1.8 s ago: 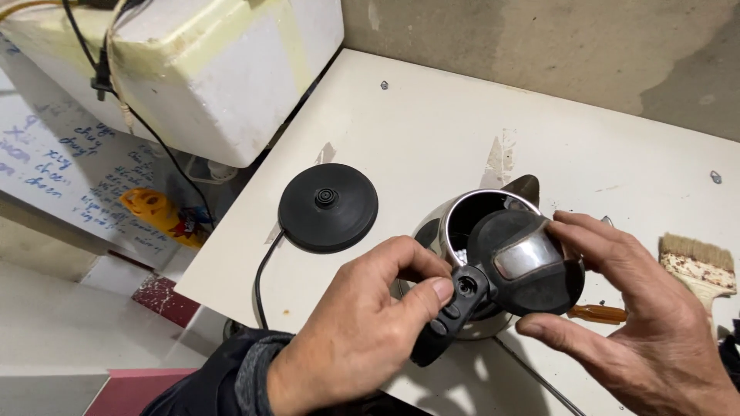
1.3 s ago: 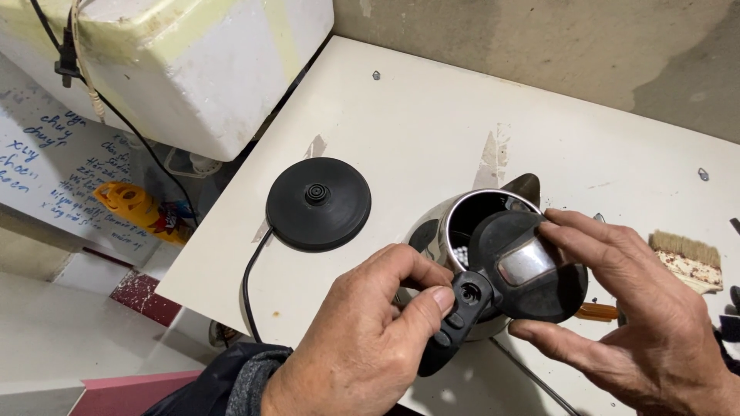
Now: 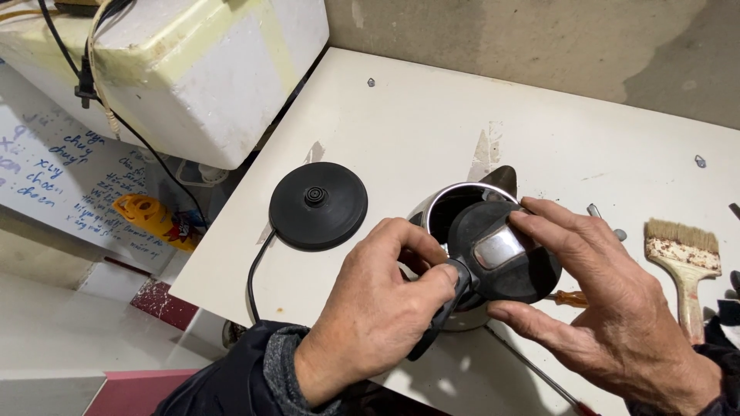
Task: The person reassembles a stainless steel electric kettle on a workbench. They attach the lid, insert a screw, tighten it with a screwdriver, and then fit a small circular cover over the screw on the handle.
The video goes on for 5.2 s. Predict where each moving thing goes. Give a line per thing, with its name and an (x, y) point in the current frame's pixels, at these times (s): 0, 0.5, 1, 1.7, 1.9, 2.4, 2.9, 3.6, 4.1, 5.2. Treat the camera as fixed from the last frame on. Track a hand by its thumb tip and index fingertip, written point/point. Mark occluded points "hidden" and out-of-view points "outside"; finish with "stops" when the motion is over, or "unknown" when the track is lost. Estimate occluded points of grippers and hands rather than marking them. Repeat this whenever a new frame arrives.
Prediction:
stainless steel electric kettle: (472, 254) (470, 257) (472, 258) (476, 245) (463, 239) (452, 234) (451, 232) (462, 237) (432, 236) (412, 243)
small screw: hidden hidden hidden hidden (714, 311) hidden hidden (628, 260) hidden hidden
left hand: (446, 269)/(442, 263) (453, 268)/(443, 252) (450, 255)/(436, 258) (438, 261)/(420, 273) (428, 247)/(421, 265) (417, 241)/(413, 260) (406, 245)/(410, 262) (426, 256)/(430, 265) (415, 257)/(415, 265) (411, 265)/(406, 268)
right hand: (497, 313)/(515, 216) (498, 310)/(518, 215) (497, 305)/(515, 214) (512, 308)/(539, 193) (673, 216)/(663, 171) (646, 291)/(643, 286) (645, 296)/(655, 308) (637, 273)/(634, 246) (447, 246)/(443, 245) (428, 262)/(424, 254)

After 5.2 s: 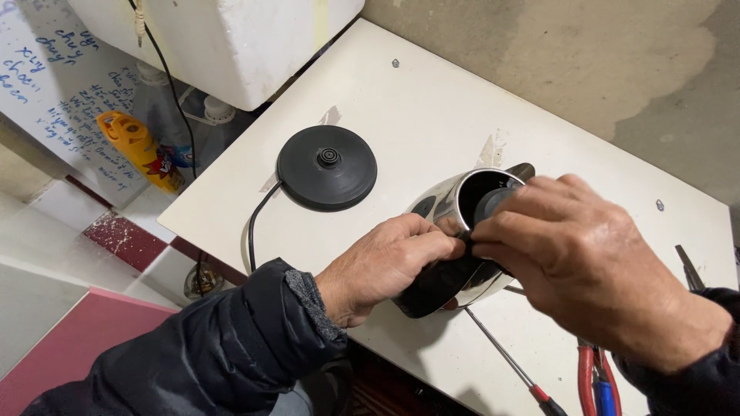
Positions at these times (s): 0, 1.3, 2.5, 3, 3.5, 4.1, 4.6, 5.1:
stainless steel electric kettle: (462, 225) (480, 232) (501, 214) (506, 214) (502, 211) (495, 213) stops
long screwdriver with red and black handle: (520, 374) (520, 374) (532, 354) (629, 329) (635, 200) (621, 185) (597, 132) (592, 132)
left hand: (461, 245)/(448, 248) (485, 239)/(446, 244) (477, 204)/(456, 209) (495, 244)/(466, 209) (481, 226)/(480, 203) (484, 229)/(482, 206) (482, 233)/(481, 209) (484, 239)/(470, 203)
right hand: (479, 245)/(478, 237) (545, 364)/(569, 336) (555, 378)/(563, 369) (700, 334)/(693, 318) outside (731, 161)/(738, 130) (642, 97)/(644, 35) (618, 62)/(653, 23)

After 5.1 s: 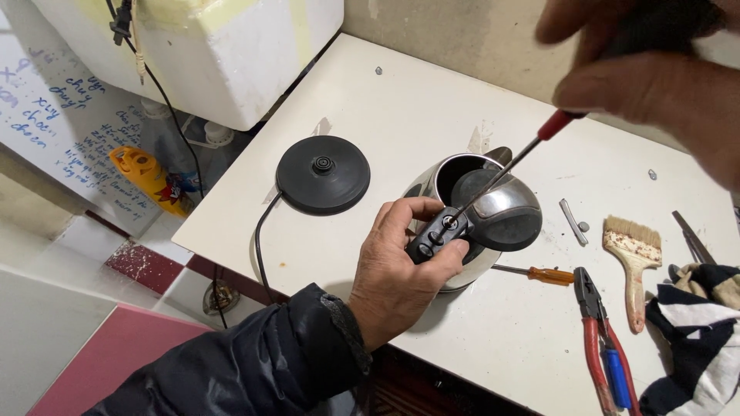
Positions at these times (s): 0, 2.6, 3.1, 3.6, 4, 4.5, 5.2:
long screwdriver with red and black handle: (538, 141) hidden hidden (538, 149) (544, 152) (537, 155) (535, 165)

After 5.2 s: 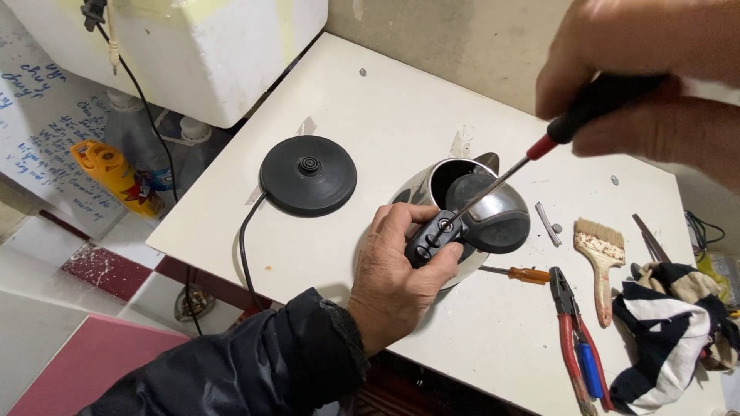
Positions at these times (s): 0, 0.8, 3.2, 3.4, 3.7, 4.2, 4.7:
stainless steel electric kettle: (453, 221) (457, 216) (448, 204) (461, 214) (472, 223) (486, 226) (479, 227)
long screwdriver with red and black handle: (526, 159) (509, 162) hidden (709, 195) (603, 281) (540, 304) (539, 311)
left hand: (453, 251)/(437, 220) (457, 253)/(436, 216) (447, 242)/(441, 212) (453, 254)/(454, 225) (455, 258)/(460, 226) (459, 267)/(470, 243) (454, 249)/(438, 222)
right hand: (535, 117)/(546, 125) outside/(617, 61) unknown

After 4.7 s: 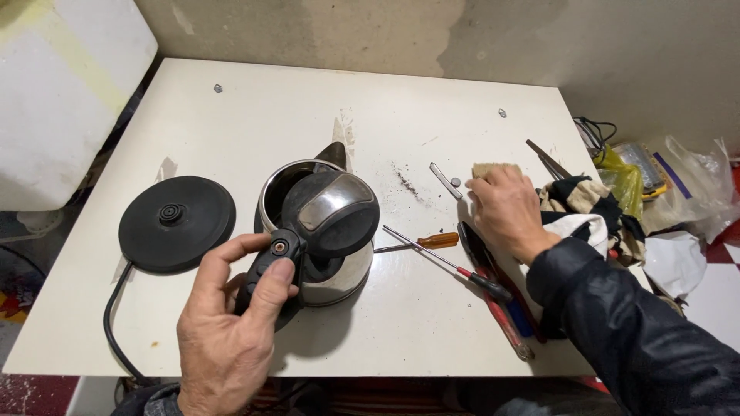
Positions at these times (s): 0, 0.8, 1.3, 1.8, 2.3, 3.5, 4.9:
stainless steel electric kettle: (312, 231) (303, 241) (301, 244) (297, 248) (287, 249) (290, 251) (272, 266)
small round screw cover: (456, 181) (464, 182) (469, 181) (333, 261) (333, 267) (300, 245) (290, 250)
left hand: (284, 266)/(272, 241) (263, 255)/(264, 248) (233, 246)/(262, 250) (234, 250)/(254, 250) (291, 287)/(304, 269) (245, 255)/(256, 243) (260, 260)/(261, 259)
right hand: (474, 194)/(469, 189) (465, 186)/(462, 182) (470, 194)/(464, 186) (326, 286)/(319, 273) (322, 292)/(323, 276) (276, 262)/(282, 260) (290, 268)/(267, 260)

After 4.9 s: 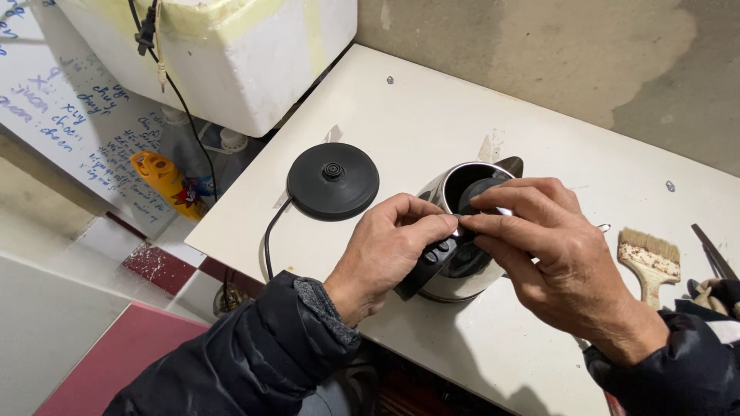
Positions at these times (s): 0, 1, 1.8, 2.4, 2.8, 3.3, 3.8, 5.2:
stainless steel electric kettle: (459, 229) (473, 225) (469, 225) (458, 230) (455, 230) (454, 232) (454, 234) (507, 230)
right hand: (482, 236)/(466, 221) (482, 241)/(474, 226) (470, 225)/(463, 218) (465, 227)/(454, 218) (455, 236)/(454, 221) (454, 225)/(462, 223) (452, 229)/(462, 222) (498, 253)/(522, 187)

